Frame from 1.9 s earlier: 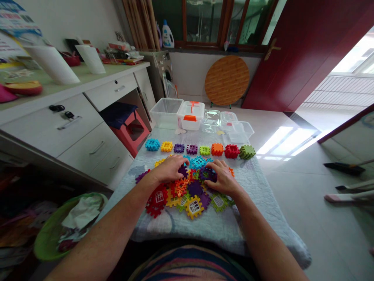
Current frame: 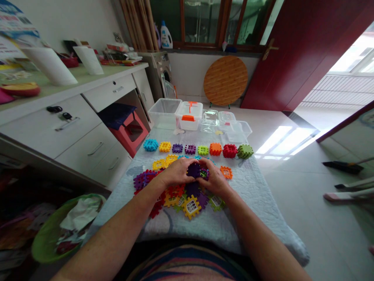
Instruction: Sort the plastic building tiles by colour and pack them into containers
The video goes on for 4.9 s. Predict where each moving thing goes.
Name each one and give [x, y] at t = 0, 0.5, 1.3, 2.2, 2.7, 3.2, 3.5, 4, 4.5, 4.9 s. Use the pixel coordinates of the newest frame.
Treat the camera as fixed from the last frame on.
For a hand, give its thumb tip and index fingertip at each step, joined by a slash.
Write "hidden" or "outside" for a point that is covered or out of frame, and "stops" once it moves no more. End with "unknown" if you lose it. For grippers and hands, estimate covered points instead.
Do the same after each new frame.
solid purple tile: [193, 169] [183, 157] [180, 145] stops
light blue window tile: [195, 162] [195, 162] [195, 162] [195, 162] [195, 162] [195, 162] [195, 165] [199, 179] stops
left hand: [195, 180]/[200, 166] [183, 163]/[189, 150] [175, 153]/[182, 146] [163, 159]/[162, 145] [154, 174]/[152, 168] [172, 170]/[172, 163] [193, 172]/[194, 163] [199, 173]/[198, 165] [195, 187]/[207, 176] [195, 186]/[204, 174]
right hand: [200, 178]/[197, 163] [206, 171]/[205, 159] [211, 169]/[209, 158] [221, 163]/[219, 157] [208, 171]/[197, 164] [206, 168]/[206, 158] [209, 168]/[206, 164] [209, 172]/[203, 168] [209, 169]/[212, 161] [211, 164]/[208, 163]

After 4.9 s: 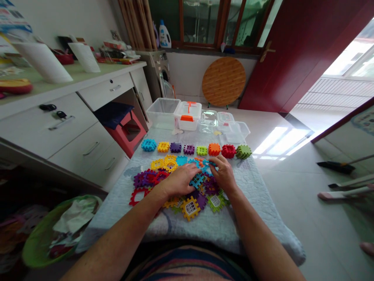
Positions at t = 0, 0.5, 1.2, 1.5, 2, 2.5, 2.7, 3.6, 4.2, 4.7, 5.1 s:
light blue window tile: [198, 180] [191, 173] [192, 172] [193, 173] hidden hidden hidden hidden hidden hidden hidden
light blue tile with white window: [207, 167] [205, 172] [206, 174] [208, 169] [193, 173] [192, 174] [191, 173] [191, 174] [165, 151] [148, 141] [149, 142]
light blue tile with round opening: hidden hidden hidden hidden hidden [201, 172] [209, 170] stops
left hand: [194, 187]/[203, 175] [191, 183]/[194, 167] [189, 181]/[193, 166] [191, 182]/[194, 167] [188, 182]/[192, 165] [191, 182]/[196, 168] [188, 182]/[195, 168] [189, 183]/[194, 169] [166, 159]/[170, 147] [146, 148]/[151, 139] [144, 151]/[154, 137]
right hand: [210, 164]/[206, 163] [204, 179]/[204, 169] [204, 180]/[205, 170] [204, 176]/[208, 167] [191, 182]/[192, 165] [194, 182]/[192, 162] [202, 175]/[203, 158] [222, 163]/[222, 160] stops

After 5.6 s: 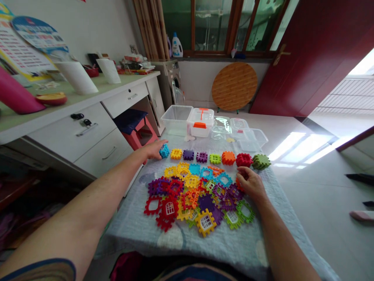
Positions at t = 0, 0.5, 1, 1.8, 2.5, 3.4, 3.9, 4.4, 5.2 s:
yellow openwork tile: [183, 167] [183, 167] [187, 169] [193, 168] [174, 174] stops
yellow lattice tile: hidden hidden hidden hidden [207, 184] [204, 187] [206, 187] [198, 177] [179, 151]
left hand: [160, 158]/[168, 143] [179, 172]/[182, 168] [187, 178]/[188, 166] [195, 171]/[195, 170] [180, 176]/[182, 175] [203, 195]/[205, 178] [205, 194]/[203, 185] [197, 185]/[198, 172] [175, 159]/[178, 150]
right hand: [237, 174]/[236, 171] [238, 175]/[236, 171] [238, 176]/[236, 171] [238, 175]/[235, 171] [216, 191]/[204, 173] [209, 195]/[205, 175] [211, 195]/[206, 175] [213, 189]/[213, 167] [226, 180]/[226, 164]

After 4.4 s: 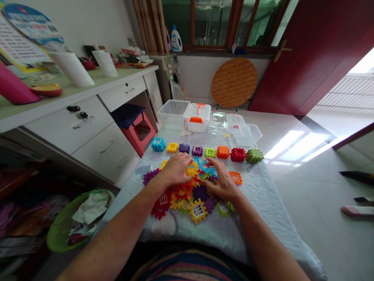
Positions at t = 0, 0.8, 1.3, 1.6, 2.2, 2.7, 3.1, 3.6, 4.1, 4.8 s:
yellow openwork tile: [167, 165] [167, 165] [167, 165] [167, 165] [168, 164] [170, 162] [182, 170] [185, 169] [191, 171] [186, 171]
yellow lattice tile: [192, 169] [174, 145] stops
yellow window tile: [188, 173] [188, 173] [188, 173] [188, 173] [188, 173] [188, 173] [188, 173] [188, 173] [205, 172] [211, 173]
left hand: [191, 176]/[192, 165] [171, 152]/[174, 144] [170, 153]/[174, 146] [172, 152]/[177, 138] [165, 168]/[172, 159] [170, 163]/[169, 161] [179, 176]/[185, 170] [181, 174]/[188, 164] [196, 175]/[202, 162] [183, 173]/[186, 169]
right hand: [206, 180]/[205, 159] [218, 172]/[219, 157] [218, 172]/[218, 157] [218, 172]/[219, 157] [219, 171]/[219, 158] [218, 173]/[216, 161] [218, 174]/[215, 163] [215, 174]/[213, 165] [206, 179]/[207, 166] [212, 181]/[211, 173]

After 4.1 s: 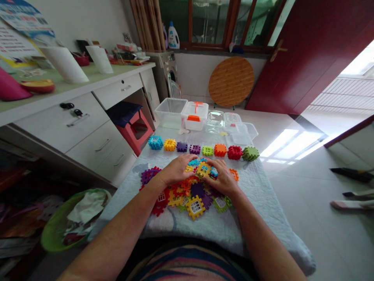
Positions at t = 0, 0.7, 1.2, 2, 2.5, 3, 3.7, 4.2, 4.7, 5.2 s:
yellow openwork tile: [189, 169] [184, 168] [190, 169] [192, 169] [201, 173] [203, 173] [204, 173] [171, 141] stops
yellow window tile: [203, 169] [208, 170] [210, 171] [203, 175] [203, 174] hidden hidden hidden hidden hidden
left hand: [194, 173]/[199, 159] [181, 171]/[184, 167] [183, 175]/[190, 167] [191, 175]/[195, 161] [201, 180]/[205, 167] [204, 180]/[207, 166] [205, 180]/[208, 167] [172, 148]/[175, 138] [168, 146]/[174, 139] [170, 150]/[172, 142]
right hand: [204, 176]/[204, 164] [209, 178]/[208, 171] [210, 177]/[209, 168] [206, 181]/[204, 166] [216, 176]/[211, 160] [220, 174]/[214, 160] [221, 173]/[215, 159] stops

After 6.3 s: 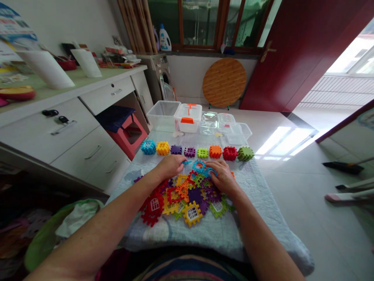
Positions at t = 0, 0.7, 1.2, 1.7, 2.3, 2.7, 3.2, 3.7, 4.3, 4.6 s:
light blue frame tile: [199, 165] [199, 165] [199, 166] [199, 167] [203, 167] [191, 160] hidden hidden hidden hidden
solid light blue tile: [186, 164] [188, 166] hidden hidden hidden hidden [186, 167] [187, 167] [185, 164] [151, 145]
left hand: [183, 165]/[187, 164] [189, 169]/[196, 160] [205, 173]/[210, 162] [198, 176]/[200, 163] [201, 171]/[199, 166] [189, 167]/[192, 156] [180, 170]/[188, 165] [181, 172]/[187, 165] [181, 171]/[187, 161] [152, 151]/[155, 139]
right hand: [211, 172]/[203, 166] [209, 169]/[206, 167] [209, 164]/[209, 165] [213, 164]/[213, 162] [215, 172]/[209, 166] [212, 175]/[204, 171] stops

